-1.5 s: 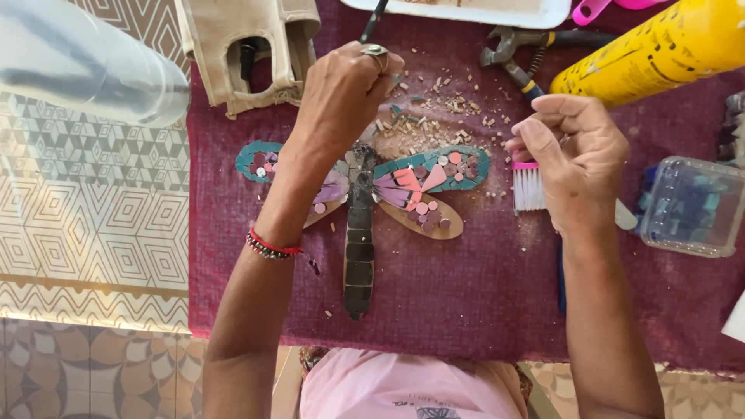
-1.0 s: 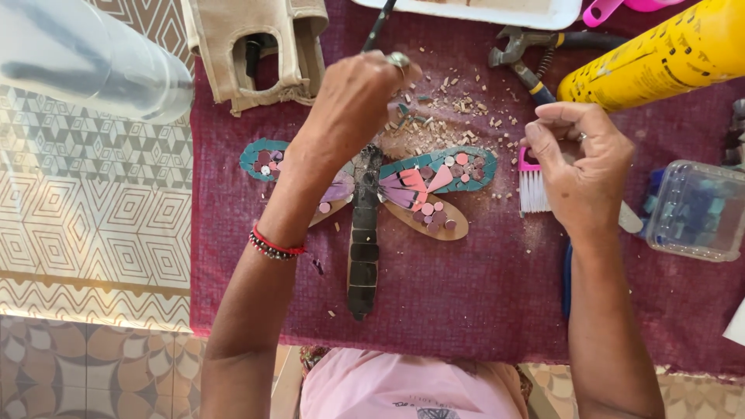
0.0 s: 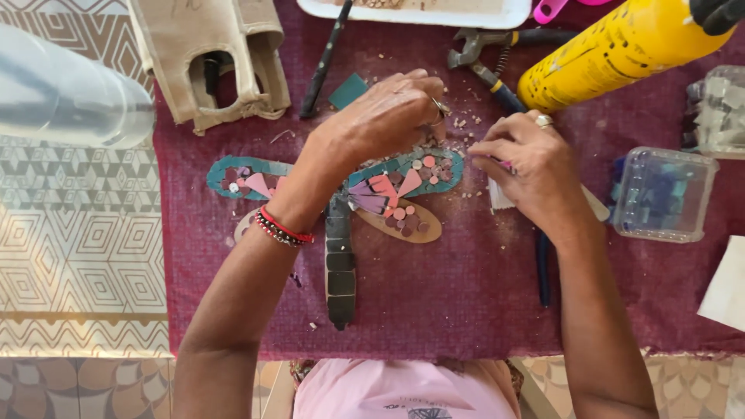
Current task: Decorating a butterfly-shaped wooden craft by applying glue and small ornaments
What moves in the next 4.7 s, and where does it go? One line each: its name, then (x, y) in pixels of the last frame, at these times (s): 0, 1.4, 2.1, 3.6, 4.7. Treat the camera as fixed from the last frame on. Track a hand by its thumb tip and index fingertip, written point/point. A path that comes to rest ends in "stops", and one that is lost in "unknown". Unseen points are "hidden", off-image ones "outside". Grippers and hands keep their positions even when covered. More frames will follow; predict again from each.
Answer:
small teal mosaic piece: hidden (431, 136) hidden (449, 169) (399, 128)
left hand: (419, 127)/(434, 131) (423, 144)/(428, 140) (416, 141)/(417, 135) (409, 125)/(416, 115) (396, 160)/(404, 162)
right hand: (471, 159)/(472, 147) (434, 135)/(430, 149) (514, 123)/(531, 141) (463, 128)/(469, 130) (402, 167)/(410, 154)

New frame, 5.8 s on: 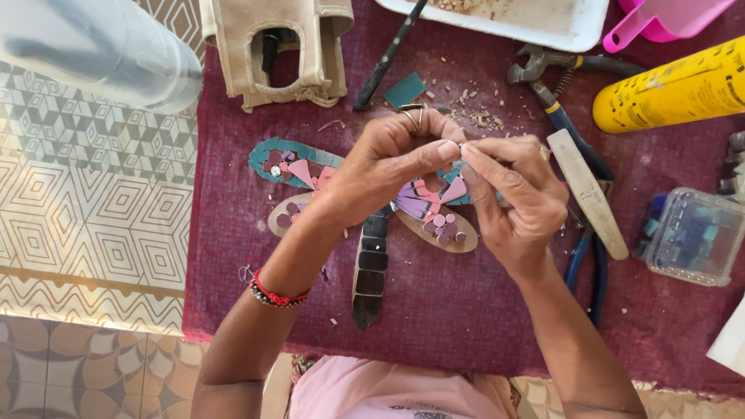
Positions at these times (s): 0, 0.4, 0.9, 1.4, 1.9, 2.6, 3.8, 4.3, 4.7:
small teal mosaic piece: (460, 145) (451, 168) (461, 173) (463, 165) (456, 162) (423, 174) stops
left hand: (455, 150)/(461, 145) (453, 177)/(451, 179) (455, 177)/(458, 173) (452, 166)/(455, 163) (453, 167)/(457, 161) (401, 170)/(406, 167) (400, 170)/(419, 174) (400, 174)/(414, 176) (401, 174)/(413, 178)
right hand: (465, 161)/(461, 152) (453, 174)/(452, 172) (459, 171)/(465, 171) (463, 164)/(466, 162) (455, 162)/(457, 163) (433, 175)/(432, 179) (433, 178)/(429, 183) (442, 191)/(429, 184) (443, 190)/(426, 185)

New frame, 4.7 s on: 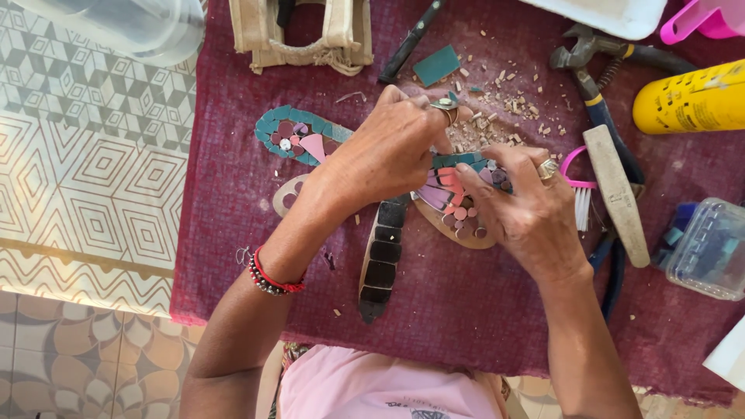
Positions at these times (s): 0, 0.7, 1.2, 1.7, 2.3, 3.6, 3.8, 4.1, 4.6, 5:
left hand: (424, 159)/(438, 164) (424, 157)/(435, 163) (423, 158)/(434, 166) (406, 152)/(438, 159) (413, 150)/(459, 149) (413, 148)/(447, 146) (416, 144)/(454, 139) (416, 151)/(458, 150) (416, 151)/(464, 146) (446, 132)/(465, 151)
right hand: (475, 181)/(456, 174) (477, 176)/(459, 172) (478, 174)/(456, 173) (528, 154)/(508, 150) (538, 178)/(538, 142) (500, 177)/(506, 129) (509, 177)/(530, 131) (507, 183)/(504, 139) (504, 180)/(517, 133) (550, 159)/(586, 103)

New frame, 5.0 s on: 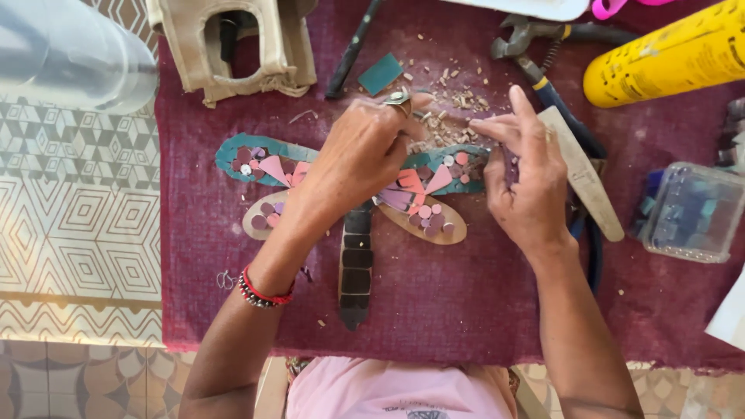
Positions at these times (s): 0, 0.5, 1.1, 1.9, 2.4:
small teal mosaic piece: (412, 159) hidden hidden hidden (434, 100)
left hand: (394, 135)/(417, 150) (422, 151)/(430, 150) (422, 151)/(436, 156) (439, 109)/(443, 99) (434, 111)/(452, 81)
right hand: (500, 147)/(516, 89) (497, 156)/(513, 91) (496, 155)/(513, 93) (464, 164)/(482, 103) (475, 156)/(496, 101)

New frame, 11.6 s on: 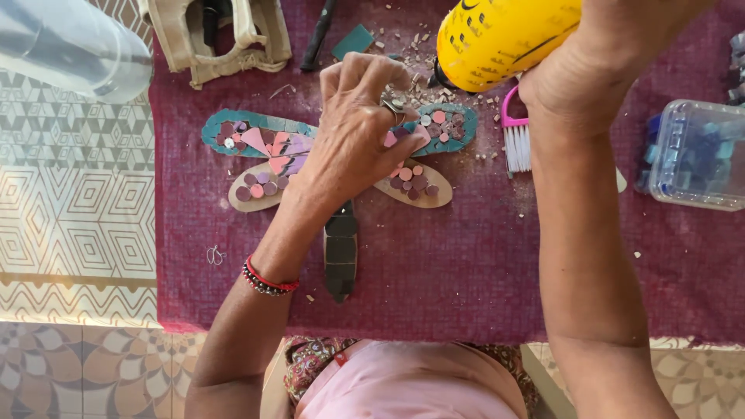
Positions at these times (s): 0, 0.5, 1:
small teal mosaic piece: (409, 127) (407, 127) (394, 126)
left hand: (432, 145)/(407, 131) (428, 148)/(393, 143) (406, 130)/(407, 127)

